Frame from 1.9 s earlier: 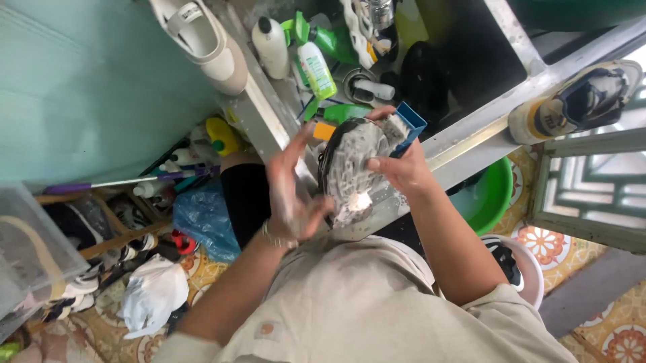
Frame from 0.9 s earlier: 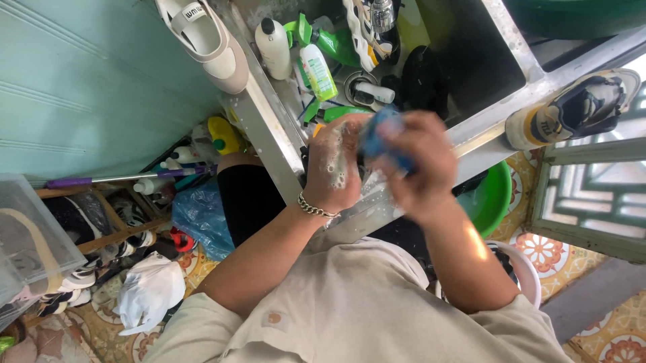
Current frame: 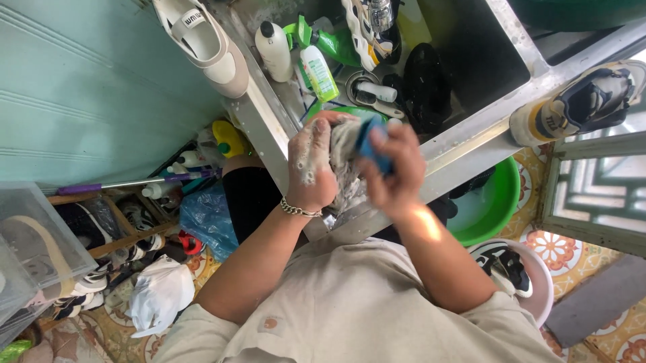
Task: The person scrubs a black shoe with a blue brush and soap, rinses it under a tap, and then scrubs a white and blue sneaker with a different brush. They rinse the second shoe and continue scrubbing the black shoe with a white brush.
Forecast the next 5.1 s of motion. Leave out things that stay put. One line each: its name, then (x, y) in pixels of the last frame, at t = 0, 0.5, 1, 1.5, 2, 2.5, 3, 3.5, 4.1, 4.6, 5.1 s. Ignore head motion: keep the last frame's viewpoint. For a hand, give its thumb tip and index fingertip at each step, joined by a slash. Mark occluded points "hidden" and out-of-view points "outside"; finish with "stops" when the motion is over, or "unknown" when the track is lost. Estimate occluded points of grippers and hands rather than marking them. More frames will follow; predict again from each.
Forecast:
black sneaker: (343, 161) (341, 160) (345, 156) (341, 159) (339, 150) (345, 154) (345, 149) (340, 152) (332, 150) (333, 148) (326, 146)
blue scrub brush: (371, 144) (364, 164) (357, 162) (366, 170) (356, 168) (362, 181) (354, 177) (355, 192) (352, 175) (348, 183) (343, 180)
left hand: (318, 117)/(351, 121) (319, 113)/(352, 125) (330, 114)/(357, 124) (314, 113)/(343, 123) (322, 109)/(351, 118) (343, 114)/(349, 115) (341, 112)/(348, 112) (336, 111)/(346, 112) (326, 113)/(335, 112) (324, 115)/(334, 113) (313, 113)/(321, 110)
right hand: (362, 164)/(371, 134) (351, 180)/(359, 159) (345, 181)/(354, 155) (352, 175)/(362, 163) (341, 182)/(357, 156) (354, 191)/(358, 173) (341, 193)/(350, 171) (345, 204)/(349, 185) (346, 197)/(350, 170) (334, 198)/(343, 175) (330, 196)/(340, 173)

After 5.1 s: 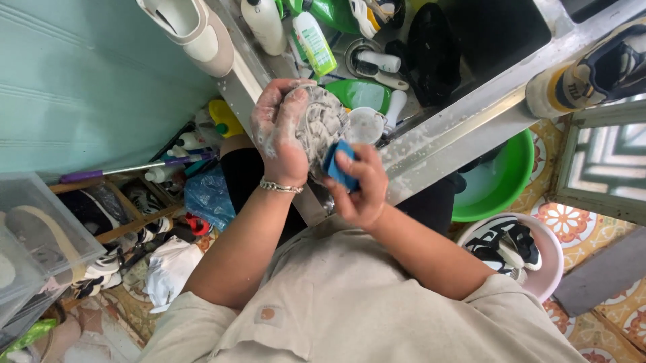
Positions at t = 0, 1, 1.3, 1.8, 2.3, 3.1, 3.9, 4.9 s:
black sneaker: (319, 129) (320, 130) (321, 124) (315, 133) (318, 136) (320, 136) (331, 135) (331, 113)
blue scrub brush: (340, 164) (350, 172) (345, 162) (344, 176) (357, 170) (352, 179) (367, 159) (386, 86)
left hand: (302, 92)/(311, 89) (300, 86)/(314, 86) (301, 90)/(312, 85) (288, 95)/(301, 91) (294, 102)/(304, 97) (299, 95)/(306, 94) (317, 95)/(327, 90) (317, 37)/(330, 34)
right hand: (328, 182)/(337, 156) (341, 186)/(347, 163) (335, 176)/(342, 157) (337, 189)/(342, 170) (349, 185)/(355, 165) (342, 191)/(348, 169) (354, 173)/(365, 149) (371, 86)/(374, 80)

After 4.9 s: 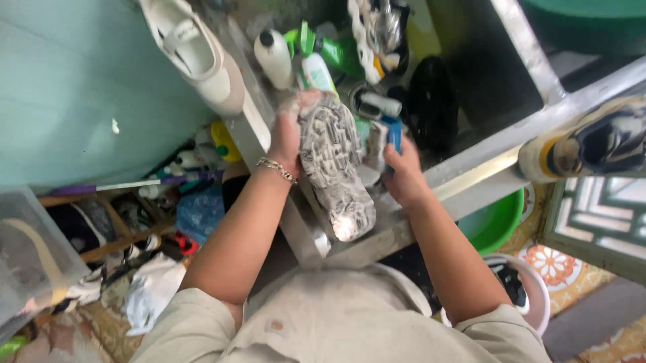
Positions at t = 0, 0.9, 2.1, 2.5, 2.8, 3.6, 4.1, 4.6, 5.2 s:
black sneaker: (333, 163) (393, 114) (379, 101) (382, 93) (389, 90) (396, 76) (411, 59) (426, 61) (393, 116)
blue scrub brush: (388, 141) (428, 80) (419, 67) (426, 63) (428, 62) (450, 48) (467, 47) (487, 58) (440, 116)
left hand: (325, 95)/(338, 91) outside (365, 64)/(365, 62) (371, 44)/(370, 46) (405, 32)/(403, 19) (348, 15)/(348, 20) unknown
right hand: (373, 141)/(376, 134) (395, 96)/(411, 84) (388, 81)/(391, 72) (393, 76)/(396, 67) (395, 77)/(403, 66) (413, 53)/(425, 49) (434, 36)/(444, 41) (454, 42)/(458, 50) (416, 102)/(421, 110)

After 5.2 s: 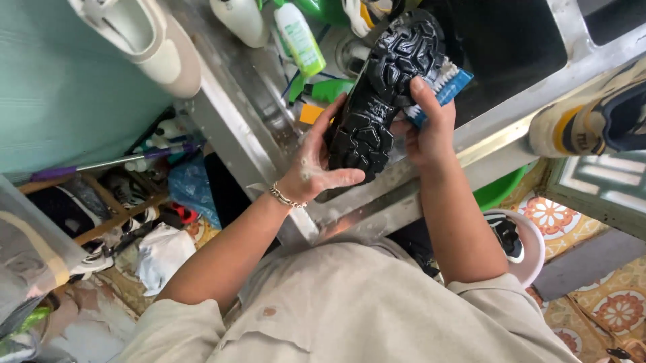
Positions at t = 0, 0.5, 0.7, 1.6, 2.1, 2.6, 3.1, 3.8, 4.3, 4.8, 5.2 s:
black sneaker: (384, 96) (348, 146) (351, 150) (273, 163) (263, 170) (255, 174) (257, 175) (277, 201) (290, 209) (314, 179) (320, 178)
blue scrub brush: (442, 93) (412, 129) (411, 136) (376, 97) (400, 112) stops
white handled brush with dark bristles: (369, 78) (369, 78) (369, 78) (369, 78) (369, 78) (362, 74) (323, 124) (332, 149) (355, 179) (359, 186) (347, 184)
left hand: (366, 184)/(346, 97) (335, 234)/(310, 144) (318, 214)/(304, 146) (294, 207)/(254, 182) (233, 209)/(247, 206) (249, 192)/(222, 202) (239, 212)/(227, 188) (281, 210)/(258, 200) (280, 216)/(262, 219) (344, 210)/(338, 216) (348, 213)/(344, 204)
right hand: (412, 76)/(419, 82) (375, 127)/(389, 109) (375, 137)/(388, 118) (368, 104)/(389, 92) (391, 76)/(396, 63) (380, 82)/(399, 60) (352, 114)/(354, 110) (360, 139)/(366, 137) (392, 172)/(384, 148) (381, 168)/(389, 155) (365, 158)/(376, 157)

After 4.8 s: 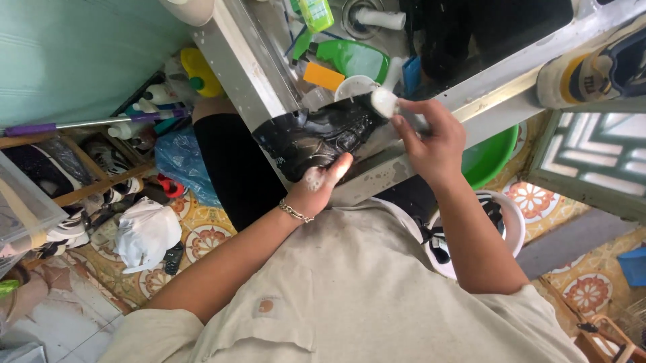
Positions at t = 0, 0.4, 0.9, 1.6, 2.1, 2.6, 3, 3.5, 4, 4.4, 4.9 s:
black sneaker: (323, 136) (327, 139) (323, 143) (326, 140) (330, 122) (324, 139) (325, 137) (327, 126) (320, 116) (323, 125) (302, 109)
white handled brush with dark bristles: (392, 105) (386, 99) (365, 110) (367, 107) (300, 152) (336, 111) (354, 117) (417, 97) (349, 137) (385, 99) (357, 103)
left hand: (354, 166)/(343, 177) (354, 174)/(349, 167) (350, 180)/(358, 168) (349, 178)/(360, 169) (350, 174)/(353, 165) (348, 185)/(348, 185) (355, 172)/(358, 165) (357, 166)/(354, 163) (315, 144)/(316, 167) (295, 145)/(312, 139) (265, 117)/(286, 112)
right hand: (396, 118)/(404, 106) (381, 105)/(392, 106) (374, 114)/(380, 121) (367, 116)/(372, 118) (316, 152)/(322, 149) (342, 139)/(348, 135) (365, 136)/(370, 131) (401, 118)/(409, 107) (371, 135)/(372, 137) (379, 111)/(381, 111) (365, 111)/(367, 104)

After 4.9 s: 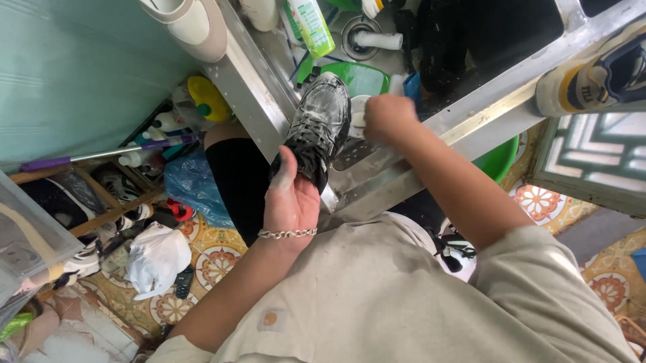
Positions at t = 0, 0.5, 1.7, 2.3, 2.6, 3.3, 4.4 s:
black sneaker: (316, 131) (305, 128) (320, 129) (314, 123) (320, 122) (335, 131) (329, 120)
white handled brush with dark bristles: (363, 119) (362, 116) (337, 151) (323, 158) (318, 171) (360, 135) (339, 187)
left hand: (282, 141)/(300, 134) (302, 150)/(292, 153) (267, 129)/(285, 132) (269, 116)/(298, 121) (267, 108)/(320, 113) (269, 96)/(331, 133) (329, 139)/(314, 139)
right hand: (370, 125)/(372, 119) (375, 120)/(378, 118) (353, 147)/(362, 150) (344, 165)/(349, 157) (343, 178)/(343, 168) (367, 140)/(374, 140) (349, 183)/(358, 178)

